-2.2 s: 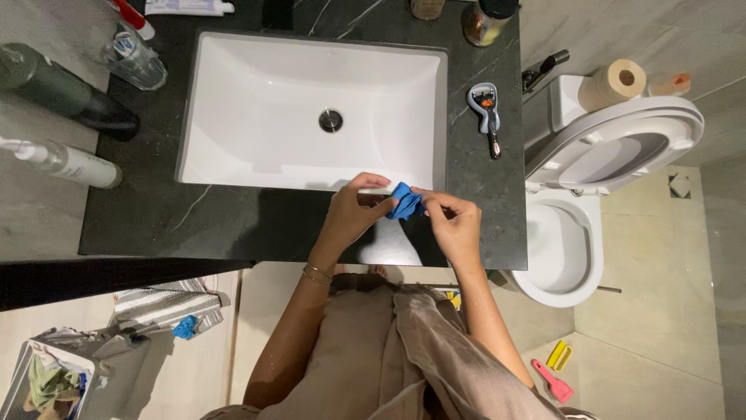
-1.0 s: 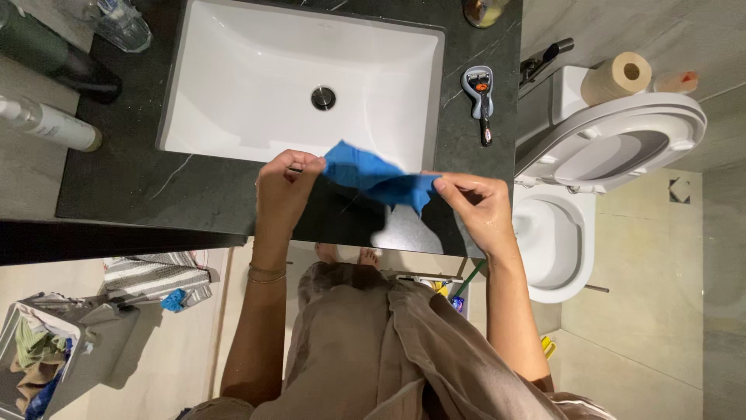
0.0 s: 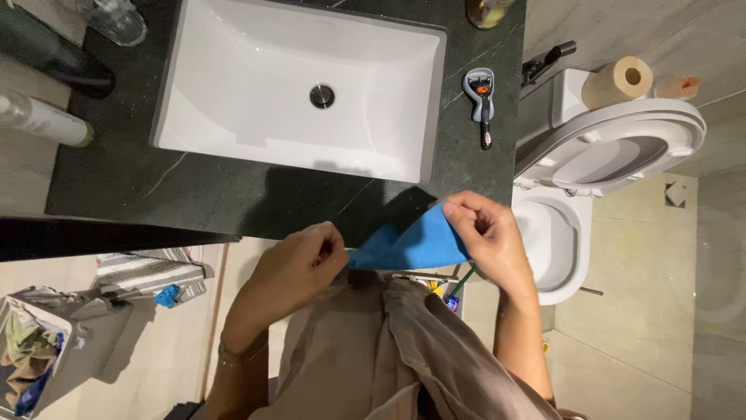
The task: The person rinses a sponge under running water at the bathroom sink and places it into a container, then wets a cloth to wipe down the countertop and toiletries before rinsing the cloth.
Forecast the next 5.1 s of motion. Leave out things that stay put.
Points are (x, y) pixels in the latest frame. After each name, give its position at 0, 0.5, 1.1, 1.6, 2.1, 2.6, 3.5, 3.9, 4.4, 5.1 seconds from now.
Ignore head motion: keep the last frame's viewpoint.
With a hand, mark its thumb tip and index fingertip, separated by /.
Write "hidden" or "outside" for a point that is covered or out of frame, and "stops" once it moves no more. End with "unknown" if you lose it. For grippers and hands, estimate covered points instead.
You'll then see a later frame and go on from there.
blue cleaning cloth: (414, 245) (359, 208) (169, 188) (161, 197) (146, 166) (139, 119) (131, 94) (119, 99) (112, 114) (135, 177)
white pump bottle: (47, 121) (47, 121) (47, 121) (39, 136) (20, 136) (19, 145) outside outside (48, 162) (62, 187)
left hand: (342, 246)/(334, 253) (223, 207)/(224, 209) (47, 156)/outside (47, 127)/outside (32, 129)/outside (37, 139)/outside outside (33, 108)/outside (48, 145)/outside (51, 200)/outside
right hand: (447, 206)/(440, 210) (332, 227)/(324, 187) (144, 221)/(126, 172) (136, 226)/(126, 216) (123, 195)/(104, 184) (135, 124)/(114, 119) (129, 110)/(121, 106) (124, 109)/(100, 101) (119, 134)/(98, 125) (139, 197)/(108, 173)

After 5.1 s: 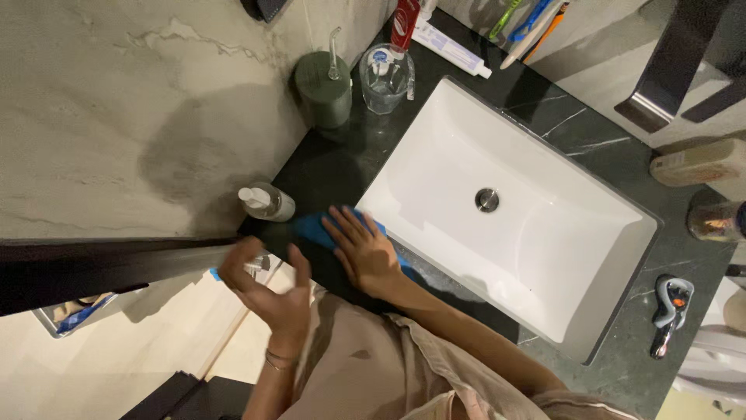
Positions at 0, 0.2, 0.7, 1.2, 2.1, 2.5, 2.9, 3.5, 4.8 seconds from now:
blue cleaning cloth: (344, 233) (333, 188) (386, 177) (384, 169) (396, 138) (430, 123) (459, 100) (663, 151) (536, 43)
white and lilac toothpaste tube: (451, 50) (451, 50) (451, 50) (451, 50) (451, 50) (451, 50) (451, 50) (451, 50) (470, 39)
left hand: (301, 244)/(261, 232) (361, 243)/(335, 229) (371, 114)/(301, 99) (358, 97)/(299, 90) (367, 110)/(308, 89) (374, 111)/(316, 89) (379, 137)/(323, 113) (493, 115)/(499, 93) (489, 38)/(505, 15)
right hand: (336, 251)/(326, 218) (321, 201)/(313, 168) (370, 190)/(361, 165) (357, 192)/(354, 162) (394, 153)/(383, 132) (428, 126)/(418, 107) (467, 98)/(469, 83) (604, 144)/(630, 144) (457, 80)/(489, 27)

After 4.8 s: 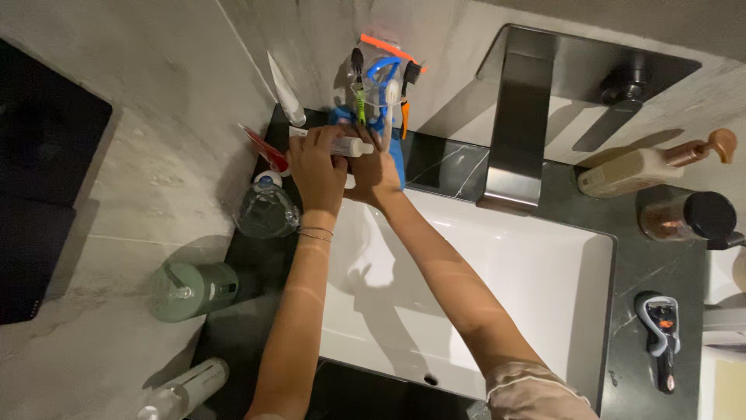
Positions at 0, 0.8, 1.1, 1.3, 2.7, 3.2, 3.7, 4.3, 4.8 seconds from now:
blue cleaning cloth: (379, 149) (429, 175) (499, 183) (506, 188) (477, 207) (477, 207) (477, 207) (477, 207) (462, 217)
white and lilac toothpaste tube: (332, 144) (319, 138) (318, 135) (323, 137) (319, 143) stops
clear dental retainer: hidden hidden hidden hidden (309, 207) (312, 199) (279, 209) (293, 212) (293, 212)
left hand: (337, 155)/(339, 133) (333, 149)/(338, 132) (330, 151)/(336, 130) (330, 150)/(337, 127) (314, 328)/(301, 315) (305, 333)/(291, 321) (298, 332)/(283, 322) (298, 332)/(285, 321) (327, 335)/(319, 324)
right hand: (335, 189)/(340, 131) (419, 205)/(406, 181) (469, 202)/(469, 173) (477, 193)/(480, 174) (312, 202)/(316, 201) (310, 185)/(320, 185) (262, 217)/(269, 213) (409, 187)/(414, 179) (441, 239)/(462, 191)

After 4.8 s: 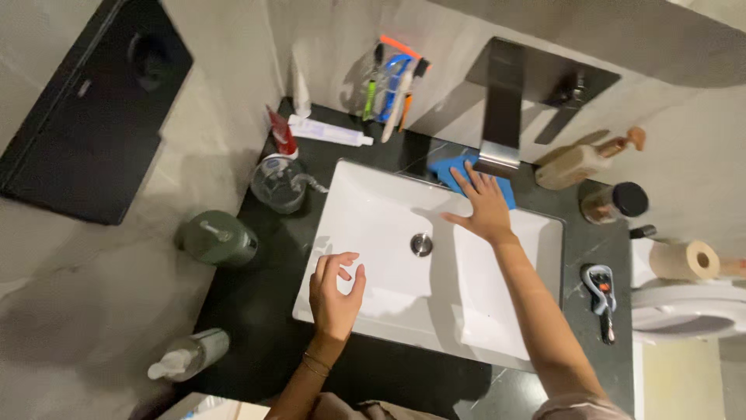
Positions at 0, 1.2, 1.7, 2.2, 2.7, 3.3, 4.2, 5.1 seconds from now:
blue cleaning cloth: (470, 180) (480, 404) outside (667, 415) (653, 297) (644, 418) (671, 248) (621, 253)
razor in grey holder: (601, 297) (601, 297) (601, 297) (609, 292) (620, 277) (620, 293) (603, 299) (603, 299)
jar with black lid: (614, 203) (614, 203) (614, 203) (614, 203) (614, 203) (614, 203) (622, 220) (672, 209)
left hand: (361, 268)/(355, 257) (417, 371)/(416, 361) (607, 339)/(594, 312) (616, 310)/(613, 261) (642, 290)/(622, 252) (637, 310)/(636, 272) (643, 241)/(637, 205) (694, 230)/(684, 196)
right hand: (447, 206)/(467, 164) outside/(452, 386) outside/(625, 402) (600, 406)/(603, 375) (595, 295)/(602, 273) outside/(608, 406) (664, 238)/(663, 228) (559, 226)/(578, 209)

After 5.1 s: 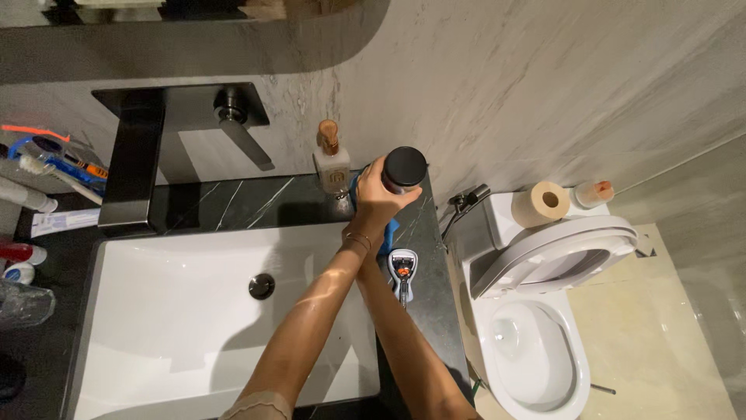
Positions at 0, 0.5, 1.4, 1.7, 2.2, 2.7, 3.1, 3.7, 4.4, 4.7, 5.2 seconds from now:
blue cleaning cloth: (386, 231) (376, 210) (373, 206) (364, 204) (329, 198) (242, 201) (250, 273) (317, 313) (310, 321) (265, 320) (187, 289)
soap bottle with copper pump: (332, 166) (332, 166) (331, 166) (324, 181) (250, 273) (252, 258) (328, 182) (342, 177) stops
left hand: (417, 188)/(395, 159) (418, 183)/(394, 154) (354, 180)/(316, 176) (339, 191)/(299, 173) (273, 268)/(243, 257) (277, 247)/(249, 236) (340, 192)/(311, 172) (329, 194)/(272, 182) (238, 216)/(252, 208) (159, 264)/(180, 244) (160, 300)/(169, 286)
right hand: (345, 222)/(355, 197) (344, 222)/(357, 196) (341, 212)/(362, 184) (338, 207)/(347, 181) (315, 200)/(308, 183) (244, 211)/(222, 196) (265, 279)/(259, 267) (322, 292)/(313, 285) (322, 295)/(309, 296) (267, 301)/(266, 291) (183, 269)/(183, 271)

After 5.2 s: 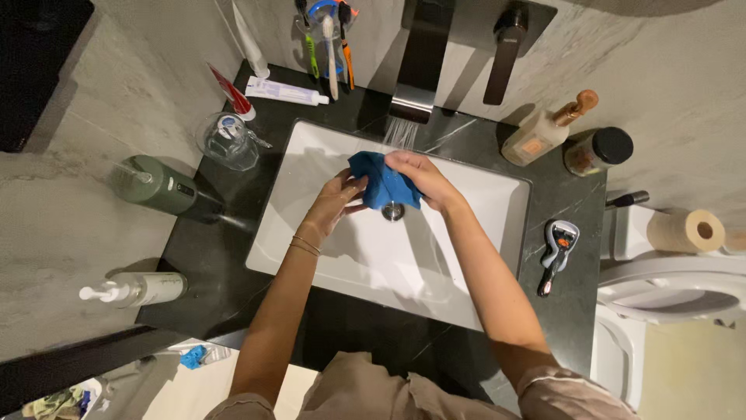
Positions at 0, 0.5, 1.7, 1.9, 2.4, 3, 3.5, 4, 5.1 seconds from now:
blue cleaning cloth: (384, 180) (333, 214) (376, 198) (394, 200) (367, 185) (369, 187) (394, 205) (388, 199) (384, 178)
left hand: (365, 179)/(363, 171) (338, 196)/(333, 201) (379, 183)/(377, 173) (396, 179)/(396, 168) (372, 171)/(374, 169) (380, 187)/(375, 185) (375, 175)/(380, 189) (389, 176)/(391, 184) (409, 155)/(399, 176)
right hand: (391, 161)/(384, 163) (396, 162)/(382, 164) (425, 253)/(422, 261) (458, 292)/(462, 295) (445, 237)/(453, 230) (401, 216)/(402, 210) (393, 195)/(393, 197) (403, 183)/(400, 183) (486, 98)/(478, 104)

